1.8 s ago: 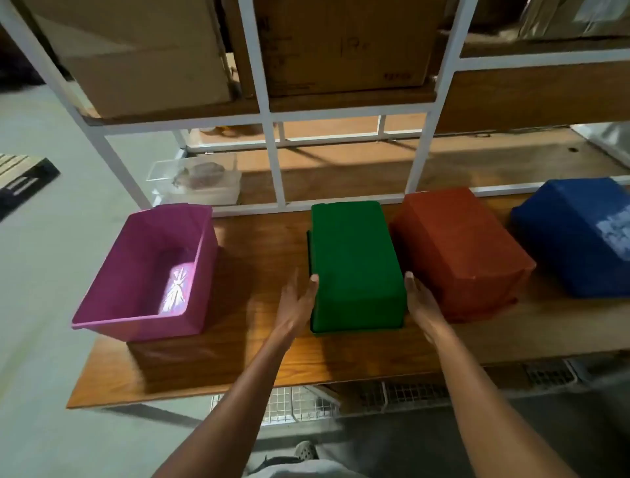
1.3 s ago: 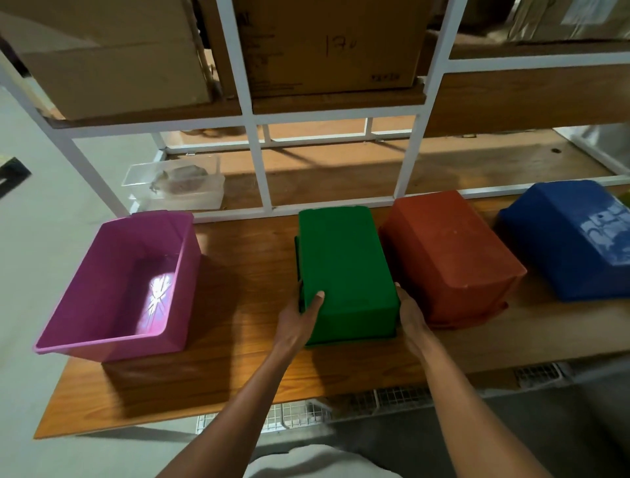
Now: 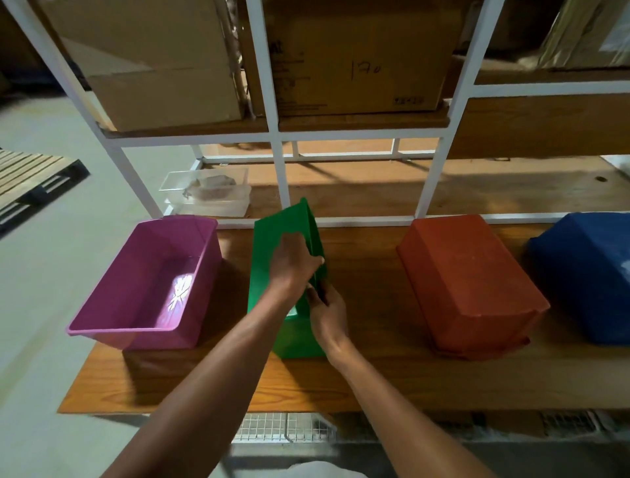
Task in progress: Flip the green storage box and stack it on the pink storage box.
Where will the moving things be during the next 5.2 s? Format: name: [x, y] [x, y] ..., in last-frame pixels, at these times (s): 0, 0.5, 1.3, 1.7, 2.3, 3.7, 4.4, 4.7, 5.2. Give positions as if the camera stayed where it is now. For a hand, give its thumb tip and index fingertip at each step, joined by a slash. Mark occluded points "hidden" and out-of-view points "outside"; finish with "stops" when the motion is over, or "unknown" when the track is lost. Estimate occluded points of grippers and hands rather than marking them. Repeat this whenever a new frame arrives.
green storage box: [283, 281] [309, 270] [287, 285] [235, 275] [176, 249] [174, 262] [176, 272] [171, 260] [171, 260]
left hand: [323, 258]/[310, 256] [269, 257]/[266, 261] [219, 277]/[224, 275] [125, 272]/[144, 271] [60, 242]/[74, 244] [81, 259]/[97, 255] [87, 270]/[101, 265] [81, 268]/[93, 263] [70, 262]/[87, 257]
right hand: [306, 284]/[301, 275] [365, 271]/[376, 268] [343, 257]/[333, 263] [273, 260]/[266, 268] [206, 231]/[195, 238] [189, 255]/[194, 250] [200, 267]/[205, 261] [197, 273]/[202, 266] [188, 276]/[194, 267]

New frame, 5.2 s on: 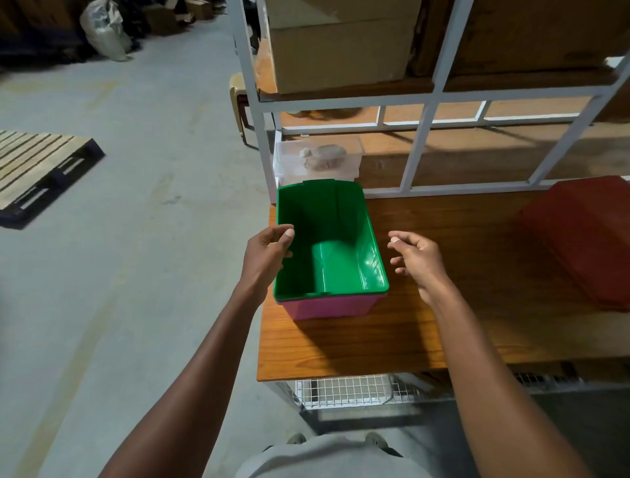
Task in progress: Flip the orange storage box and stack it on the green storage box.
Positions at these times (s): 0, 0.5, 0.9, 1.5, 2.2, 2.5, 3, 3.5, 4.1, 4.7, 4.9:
orange storage box: [583, 237] [583, 237] [583, 237] [583, 237] [568, 245] [568, 244] [560, 236] [580, 204] [561, 227] [522, 225] [499, 235]
left hand: [288, 229]/[291, 225] [417, 264]/[428, 267] [570, 296]/[581, 304] [620, 261]/[621, 259] outside/[607, 224] outside/[613, 226] [610, 241]/[600, 241] outside/[604, 206] [586, 240]/[553, 235] [532, 267]/[530, 271] [564, 278]/[484, 280]
right hand: [397, 241]/[392, 232] [518, 298]/[507, 287] outside outside outside outside outside outside outside outside [608, 217]/[623, 204]

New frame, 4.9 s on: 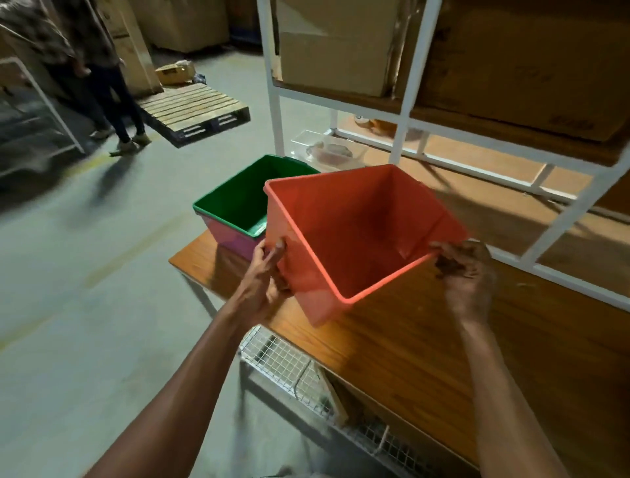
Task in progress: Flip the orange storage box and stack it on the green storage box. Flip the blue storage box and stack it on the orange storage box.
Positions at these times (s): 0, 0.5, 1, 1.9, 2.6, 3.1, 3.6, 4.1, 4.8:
orange storage box: [356, 239] [335, 224] [315, 200] [271, 171] [272, 191] [272, 200] [280, 190] stops
left hand: [288, 240]/[287, 244] [245, 188]/[267, 192] [264, 151]/[273, 149] [214, 122]/[226, 128] [218, 152]/[229, 154] [220, 160]/[229, 163] [216, 155]/[225, 161] [243, 174]/[250, 179] [380, 299]/[389, 317]
right hand: [435, 258]/[430, 240] [415, 213]/[411, 191] [378, 174]/[371, 153] [294, 154]/[292, 147] [289, 179]/[293, 177] [291, 190]/[291, 188] [290, 191]/[298, 188] [302, 214]/[308, 211] [449, 396]/[447, 385]

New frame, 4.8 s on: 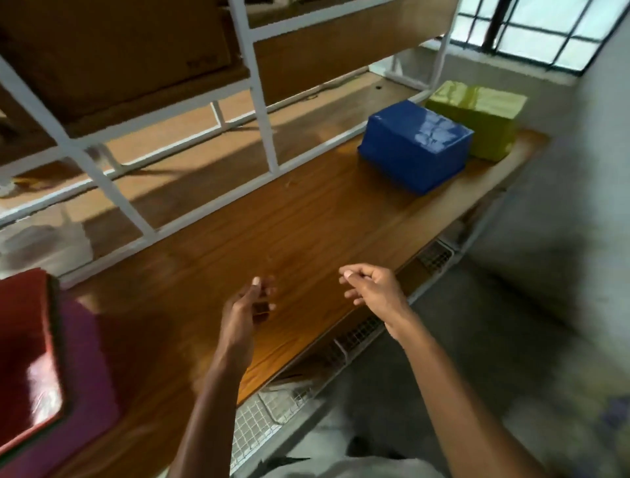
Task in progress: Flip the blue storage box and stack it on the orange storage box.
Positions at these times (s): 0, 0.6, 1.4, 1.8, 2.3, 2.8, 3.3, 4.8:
blue storage box: [415, 145] [415, 145] [395, 171] [389, 174] [378, 174] [366, 166] [342, 161] [150, 306]
left hand: [255, 282]/[273, 284] [378, 199]/[388, 204] [420, 128]/[405, 132] [434, 130]/[420, 136] [422, 133]/[409, 147] [403, 135]/[386, 143] [412, 112]/[394, 133] [76, 366]/[98, 366]
right hand: [349, 271]/[341, 269] [460, 191]/[453, 186] [468, 114]/[463, 110] [458, 112]/[446, 124] [449, 122]/[440, 136] [437, 104]/[431, 100] [422, 140]/[406, 125] [165, 210]/[163, 226]

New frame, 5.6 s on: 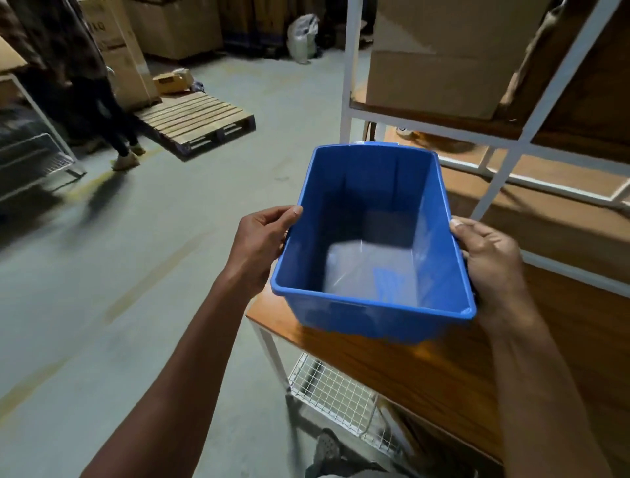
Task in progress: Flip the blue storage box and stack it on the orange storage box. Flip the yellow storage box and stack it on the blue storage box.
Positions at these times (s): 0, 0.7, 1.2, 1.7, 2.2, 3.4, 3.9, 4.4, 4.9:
blue storage box: [372, 241] [363, 198] [360, 195] [356, 209] [353, 222] [354, 227] stops
left hand: [297, 208]/[305, 211] [310, 159]/[319, 164] [311, 162]/[320, 166] [310, 181]/[318, 182] [308, 200]/[312, 199] [307, 195]/[315, 197] [373, 240]/[380, 254] [554, 401]/[558, 423] outside
right hand: [451, 220]/[440, 220] [425, 190]/[420, 187] [416, 195]/[415, 191] [406, 216]/[405, 209] [397, 231]/[401, 225] [399, 245]/[405, 237] [445, 314]/[450, 304] outside outside

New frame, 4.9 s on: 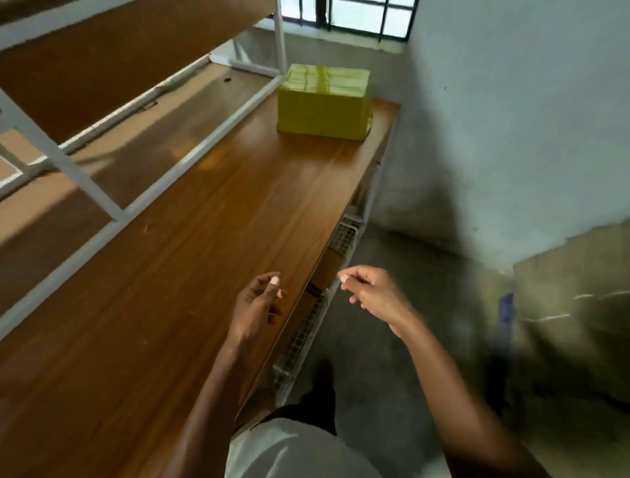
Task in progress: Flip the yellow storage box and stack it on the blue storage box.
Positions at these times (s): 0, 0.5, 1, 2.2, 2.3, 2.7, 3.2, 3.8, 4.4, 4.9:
yellow storage box: [325, 102] [325, 102] [325, 102] [326, 109] [325, 111] [316, 114] [281, 152] [231, 329] [38, 474] outside
left hand: [274, 280]/[284, 276] [345, 182]/[353, 188] [370, 128]/[377, 131] [340, 80]/[313, 103] [337, 89]/[314, 107] [334, 95]/[313, 113] [320, 137]/[302, 152] [308, 337]/[276, 373] outside outside
right hand: [347, 278]/[339, 277] [402, 185]/[395, 186] [413, 116]/[407, 122] [352, 59]/[343, 76] [353, 64]/[345, 73] [346, 78]/[344, 88] [309, 104]/[301, 108] [241, 237]/[225, 250] [76, 356]/[68, 369] [14, 382]/outside

